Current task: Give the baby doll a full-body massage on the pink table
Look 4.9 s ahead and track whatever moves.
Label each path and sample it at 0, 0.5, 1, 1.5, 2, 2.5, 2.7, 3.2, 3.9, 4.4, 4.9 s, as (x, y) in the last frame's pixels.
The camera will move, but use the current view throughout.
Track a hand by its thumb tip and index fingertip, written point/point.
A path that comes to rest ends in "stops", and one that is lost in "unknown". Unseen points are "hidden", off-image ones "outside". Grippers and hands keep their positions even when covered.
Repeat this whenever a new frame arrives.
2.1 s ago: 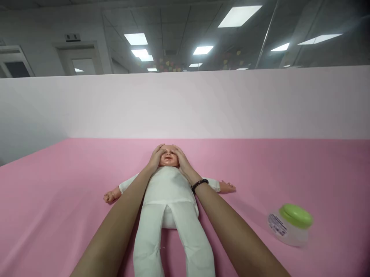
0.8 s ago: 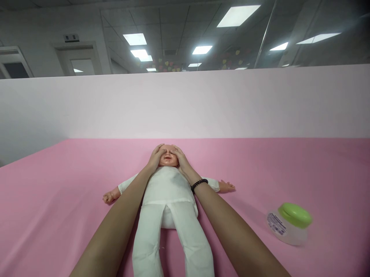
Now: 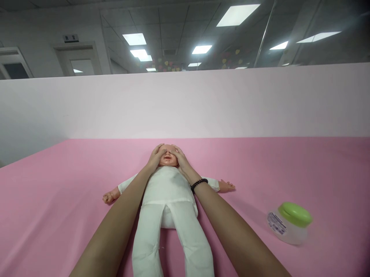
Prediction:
left hand: (166, 149)/(165, 144) (166, 163)/(161, 144) stops
right hand: (170, 150)/(171, 145) (174, 150)/(173, 147) (171, 156)/(172, 145) (174, 150)/(170, 147) (169, 162)/(171, 144) (173, 151)/(168, 148) (173, 152)/(169, 148) (169, 163)/(171, 144) stops

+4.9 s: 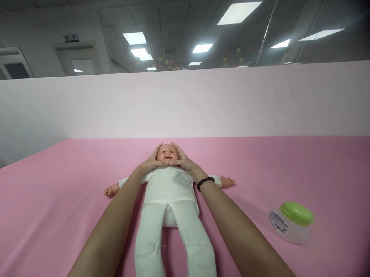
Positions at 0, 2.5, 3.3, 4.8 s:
right hand: (170, 164)/(171, 143) (166, 180)/(175, 168) (170, 182)/(171, 180) (169, 182)/(164, 176)

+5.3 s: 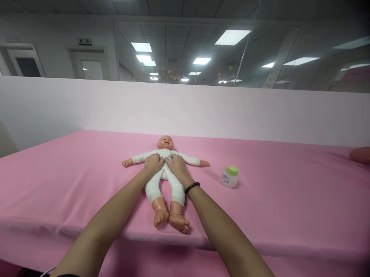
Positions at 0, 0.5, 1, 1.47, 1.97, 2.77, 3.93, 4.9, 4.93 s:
right hand: (167, 157)/(169, 158) (166, 157)/(171, 153) (166, 158)/(165, 153) (167, 158)/(162, 157) (178, 157)/(182, 155) (195, 150)/(206, 144) (193, 149)/(195, 146) stops

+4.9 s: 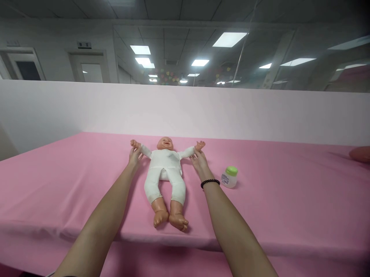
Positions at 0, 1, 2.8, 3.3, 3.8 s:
right hand: (192, 150)/(195, 149) (194, 150)/(194, 150) (194, 151)/(196, 151) (181, 155)/(182, 149) (193, 150)/(196, 149)

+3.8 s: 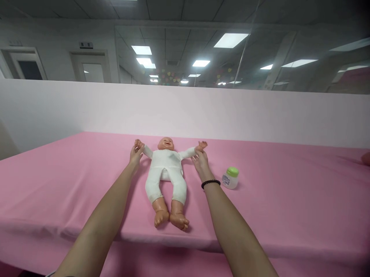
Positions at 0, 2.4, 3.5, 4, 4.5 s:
left hand: (144, 148)/(142, 146) (131, 154)/(130, 154) unknown
right hand: (194, 150)/(197, 149) (203, 160)/(206, 160) stops

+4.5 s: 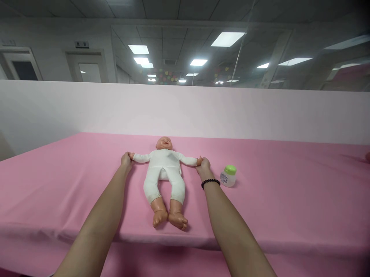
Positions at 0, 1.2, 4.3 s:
right hand: (199, 160)/(202, 158) (199, 159)/(202, 157) (191, 174)/(189, 179)

